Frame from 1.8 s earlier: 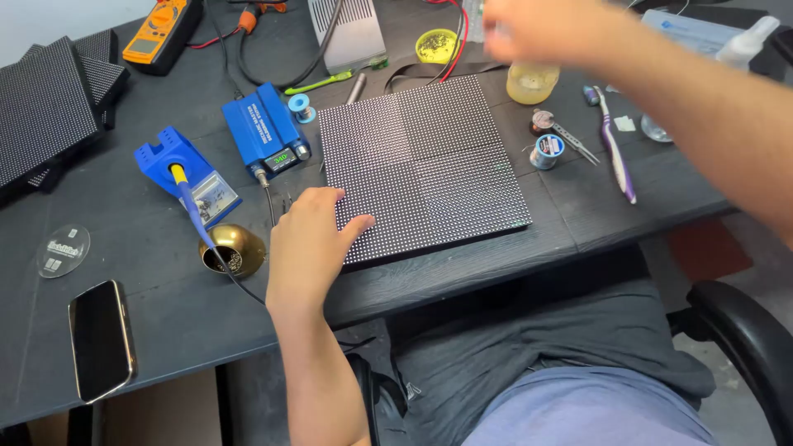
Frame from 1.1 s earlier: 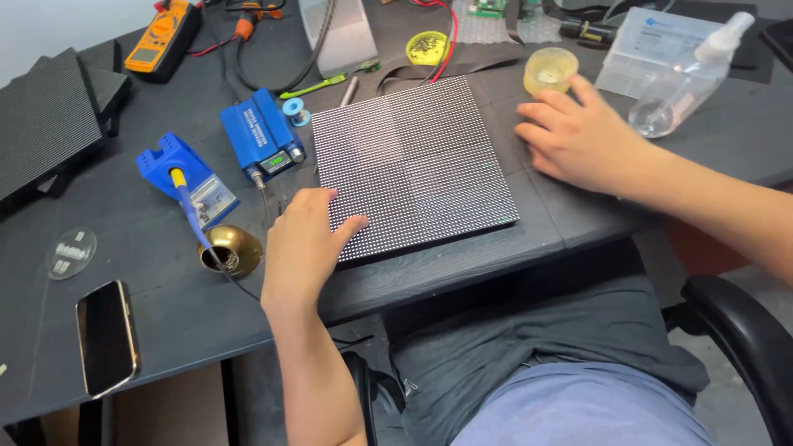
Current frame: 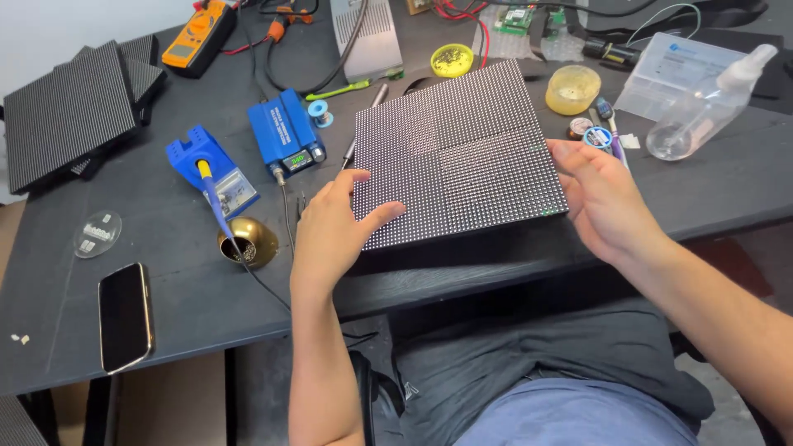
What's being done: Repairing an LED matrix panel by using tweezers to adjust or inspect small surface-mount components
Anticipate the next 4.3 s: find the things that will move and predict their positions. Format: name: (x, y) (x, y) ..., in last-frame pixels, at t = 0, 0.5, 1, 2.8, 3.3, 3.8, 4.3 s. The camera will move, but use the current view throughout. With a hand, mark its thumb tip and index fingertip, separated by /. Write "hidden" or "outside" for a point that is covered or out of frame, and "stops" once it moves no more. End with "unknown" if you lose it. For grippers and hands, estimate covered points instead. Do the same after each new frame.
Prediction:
lit LED matrix panel: (454, 154) (479, 169) (495, 190) (504, 206) stops
black and silver curved tweezers: (301, 206) (301, 206) (301, 206) (330, 214) (315, 204) (343, 189) (405, 112)
left hand: (402, 206)/(370, 180) (420, 214)/(391, 153) (447, 224)/(411, 171) (361, 240)/(337, 218) (331, 234)/(319, 210) (342, 209)/(340, 197) (399, 124)/(404, 116)
right hand: (557, 149)/(539, 145) (578, 162)/(563, 151) (596, 161)/(567, 155) unknown

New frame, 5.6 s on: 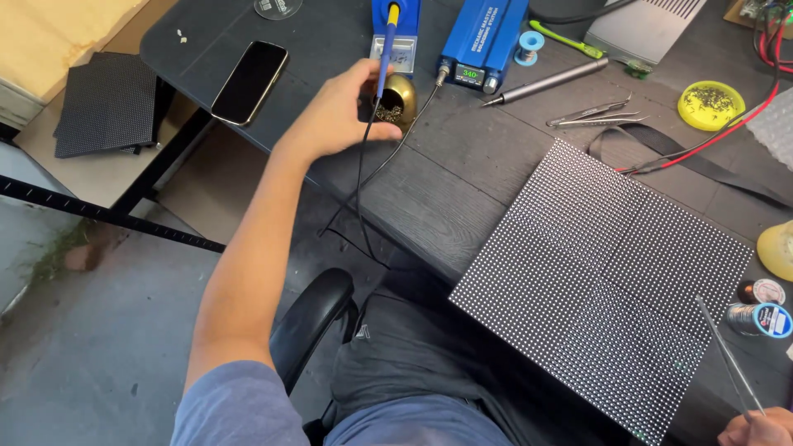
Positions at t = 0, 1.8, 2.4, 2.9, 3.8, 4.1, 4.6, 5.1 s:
straight silver tweezers: (731, 357) (728, 356) (730, 362) (740, 366) (734, 363) (730, 361) (732, 363) (755, 350)
brass tip cleaner pot: (390, 102) (329, 52) stops
blue stand with soldering iron: (395, 27) (395, 27) (395, 27) (395, 27) (395, 27) (395, 27) (408, 20) (408, 13)
black soldering iron cable: (358, 198) (360, 183) (403, 120) (505, 58) (581, 109) stops
left hand: (402, 136)/(393, 71) (380, 174)/(359, 186) (445, 96)/(426, 122) (540, 3)/(535, 38) (544, 37)/(552, 72) (521, 153)/(513, 160) outside unknown
right hand: (746, 416)/(736, 439) (756, 422)/(737, 438) (772, 440)/(755, 420) (784, 427)/(768, 431) (781, 426)/(765, 428) (770, 418)/(753, 429) (774, 420)/(746, 437) outside/(789, 405)

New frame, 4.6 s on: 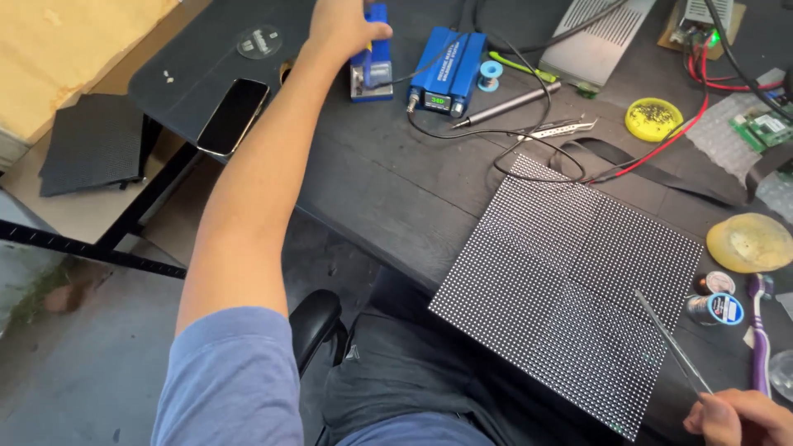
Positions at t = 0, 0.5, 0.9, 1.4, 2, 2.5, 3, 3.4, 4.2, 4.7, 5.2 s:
lit LED matrix panel: (567, 285) (567, 285) (567, 285) (578, 271) (590, 268) (587, 246) (587, 246) (587, 246) (570, 295) (555, 303) (555, 303)
straight silver tweezers: (674, 343) (690, 329) (651, 216) (594, 136) (571, 117) (554, 115) (553, 110) (564, 120) (595, 120) (603, 106) (570, 119)
right hand: (713, 392)/(692, 412) (735, 377)/(723, 377) (696, 269)/(674, 269) (564, 269)/(585, 190) (568, 258)/(575, 205) (575, 241)/(571, 205) (573, 247)/(571, 205) (584, 244)/(576, 202) (589, 260)/(599, 200) (631, 224)/(648, 185) (600, 222)/(608, 185)

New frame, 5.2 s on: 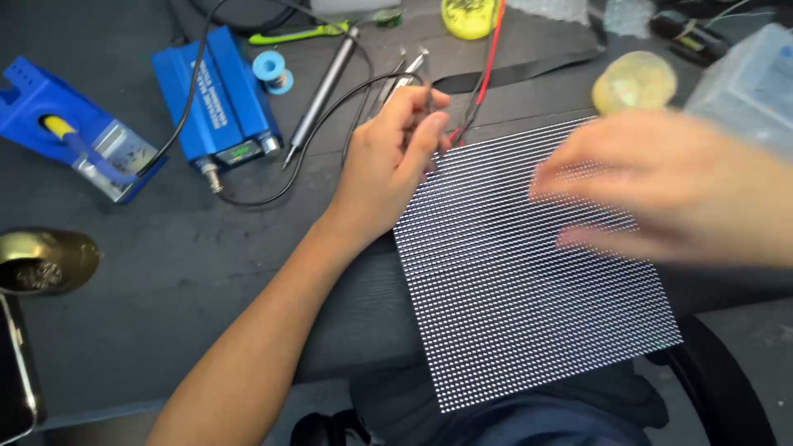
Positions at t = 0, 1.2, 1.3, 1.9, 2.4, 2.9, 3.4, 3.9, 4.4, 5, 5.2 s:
straight silver tweezers: (431, 118) (446, 73) (444, 71) (456, 73) stops
left hand: (439, 118)/(446, 113) (456, 83)/(454, 65) (455, 83)/(452, 63) (468, 92)/(467, 70) (465, 95)/(463, 75) (466, 95)/(465, 79) (466, 95)/(463, 81) (467, 92)/(466, 77) stops
right hand: (564, 236)/(542, 185) (560, 208)/(524, 189) (559, 204)/(525, 189) (559, 208)/(526, 197) (560, 220)/(526, 198) stops

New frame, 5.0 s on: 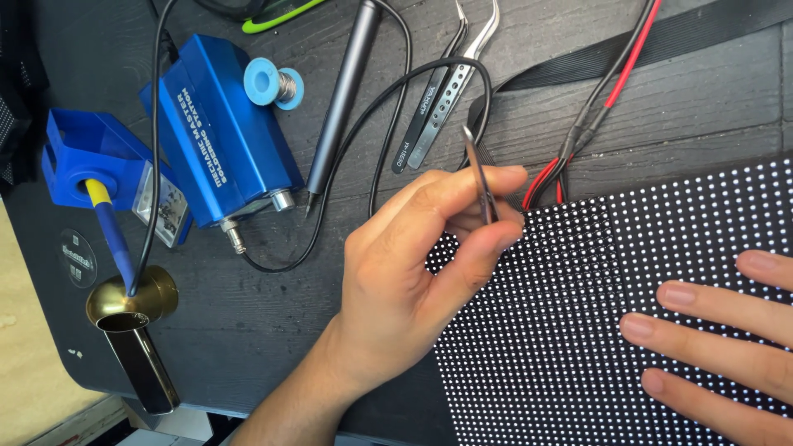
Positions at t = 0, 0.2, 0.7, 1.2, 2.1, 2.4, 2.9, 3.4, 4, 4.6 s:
straight silver tweezers: (481, 180) (484, 180) (485, 179) (482, 176) (492, 177) (497, 180) (492, 183) (489, 182) (494, 186) (491, 189)
right hand: (714, 411)/(640, 378) (713, 409)/(641, 378) (711, 411)/(643, 380) (716, 425)/(643, 382) (722, 422)/(649, 384) (720, 414)/(651, 383) (715, 426)/(647, 382) (714, 414)/(647, 384) (721, 428)/(648, 382) (718, 420)/(649, 384)

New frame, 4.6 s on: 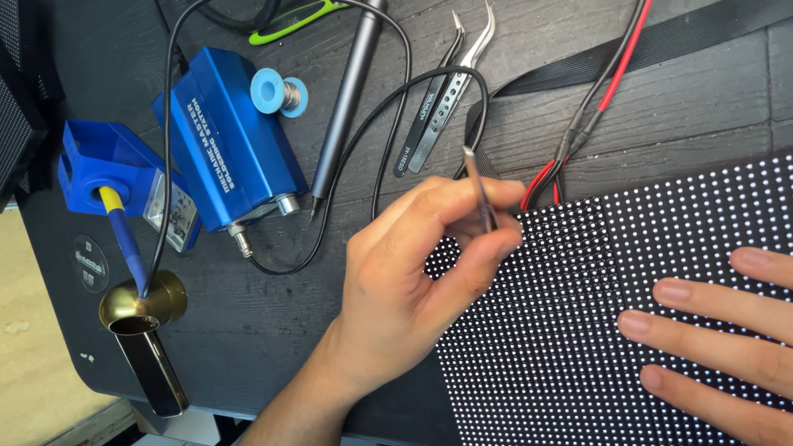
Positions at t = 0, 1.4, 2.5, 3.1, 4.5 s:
straight silver tweezers: (480, 191) (452, 211) (466, 208) (463, 207) (473, 213)
left hand: (509, 235)/(510, 191) (513, 238)/(498, 223) (520, 240)/(510, 220) (523, 246)/(505, 218) (526, 249)/(515, 226)

